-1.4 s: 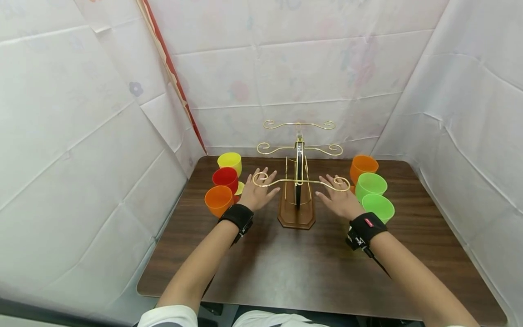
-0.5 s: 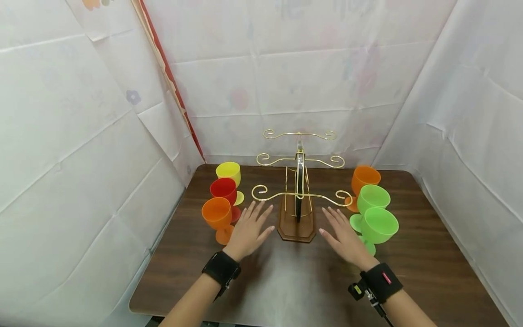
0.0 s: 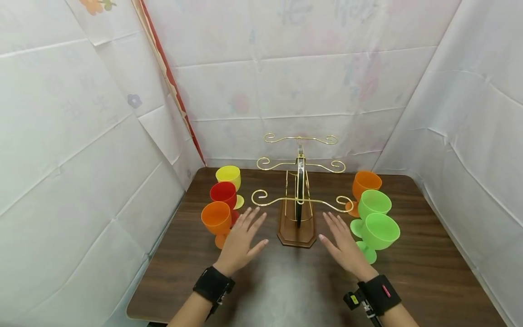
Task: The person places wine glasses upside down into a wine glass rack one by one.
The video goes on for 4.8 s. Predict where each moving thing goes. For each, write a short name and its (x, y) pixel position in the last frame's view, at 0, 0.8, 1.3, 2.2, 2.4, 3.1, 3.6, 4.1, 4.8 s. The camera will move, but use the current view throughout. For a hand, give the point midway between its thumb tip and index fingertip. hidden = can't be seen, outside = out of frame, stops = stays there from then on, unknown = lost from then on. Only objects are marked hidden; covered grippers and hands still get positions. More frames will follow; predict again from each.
orange plastic wine glass: (218, 221) (218, 221) (218, 221) (215, 218) (212, 218) (239, 226) (278, 239) (298, 247) (302, 244)
left hand: (259, 228) (201, 220) (203, 224) (205, 220) (203, 220) (231, 230) (268, 242) (288, 248) (289, 247)
right hand: (316, 226) (317, 229) (318, 232) (320, 236) (321, 236) (315, 239) (303, 245) stops

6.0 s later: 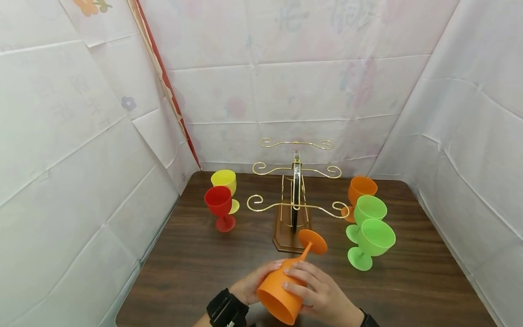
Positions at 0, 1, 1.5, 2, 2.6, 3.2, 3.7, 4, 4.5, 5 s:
orange plastic wine glass: (286, 286) (290, 271) (292, 266) (292, 261) (279, 259) (238, 227) (240, 223) (243, 219) (254, 215) (262, 215)
left hand: (284, 266) (281, 263) (283, 269) (281, 270) (269, 264) (233, 237) (234, 228) (237, 225) (247, 221) (254, 221)
right hand: (280, 297) (292, 271) (291, 272) (289, 268) (281, 263) (282, 219) (276, 219) stops

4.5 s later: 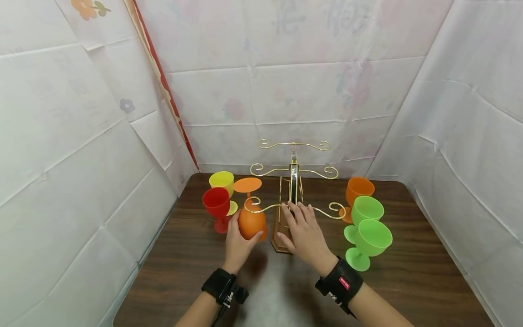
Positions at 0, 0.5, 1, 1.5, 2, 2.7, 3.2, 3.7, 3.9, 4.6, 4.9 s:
left hand: (245, 222) (252, 222) (254, 226) (248, 227) (246, 226) (250, 225) (249, 225) (247, 227) (244, 229) (214, 217) (209, 215)

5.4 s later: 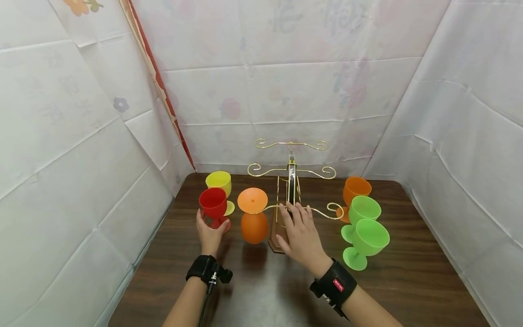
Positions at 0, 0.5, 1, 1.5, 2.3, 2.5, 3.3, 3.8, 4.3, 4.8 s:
red plastic wine glass: (214, 206) (215, 207) (214, 207) (214, 207) (213, 208) (217, 213) (222, 237) (237, 246) (255, 244) (279, 241)
left hand: (205, 215) (206, 212) (208, 211) (209, 211) (208, 213) (211, 217) (218, 240) (235, 250) (253, 249) (275, 244)
right hand: (272, 222) (272, 221) (272, 221) (272, 221) (272, 220) (272, 221) (273, 221) (274, 220) (280, 224) (285, 237)

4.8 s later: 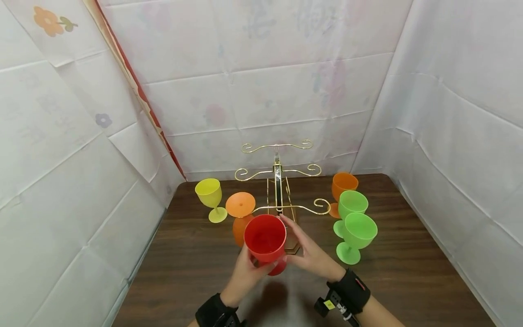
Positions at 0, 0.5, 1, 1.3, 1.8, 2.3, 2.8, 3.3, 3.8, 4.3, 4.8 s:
red plastic wine glass: (266, 242) (278, 243) (272, 264) (270, 277) (273, 278) (275, 274) (275, 262) (276, 260) (278, 250) (271, 253) (243, 251)
left hand: (264, 245) (273, 249) (264, 254) (263, 252) (267, 260) (266, 259) (261, 247) (264, 246) (265, 255) (261, 260) (234, 256)
right hand: (273, 237) (272, 244) (269, 263) (263, 281) (262, 287) (270, 283) (282, 248) (272, 253) (271, 251) (265, 253) (266, 220)

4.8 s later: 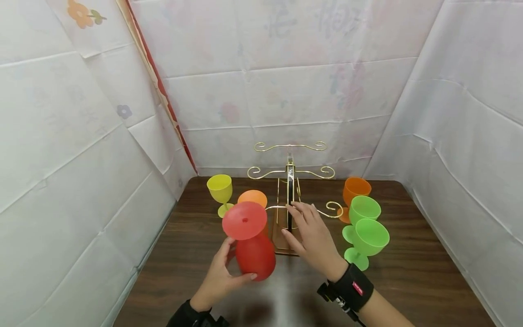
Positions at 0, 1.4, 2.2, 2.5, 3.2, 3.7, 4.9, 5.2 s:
red plastic wine glass: (253, 248) (218, 220) (227, 199) (231, 195) (239, 187) (246, 184) (256, 186) (253, 185)
left hand: (244, 252) (208, 225) (220, 205) (223, 201) (230, 195) (237, 192) (243, 195) (241, 195)

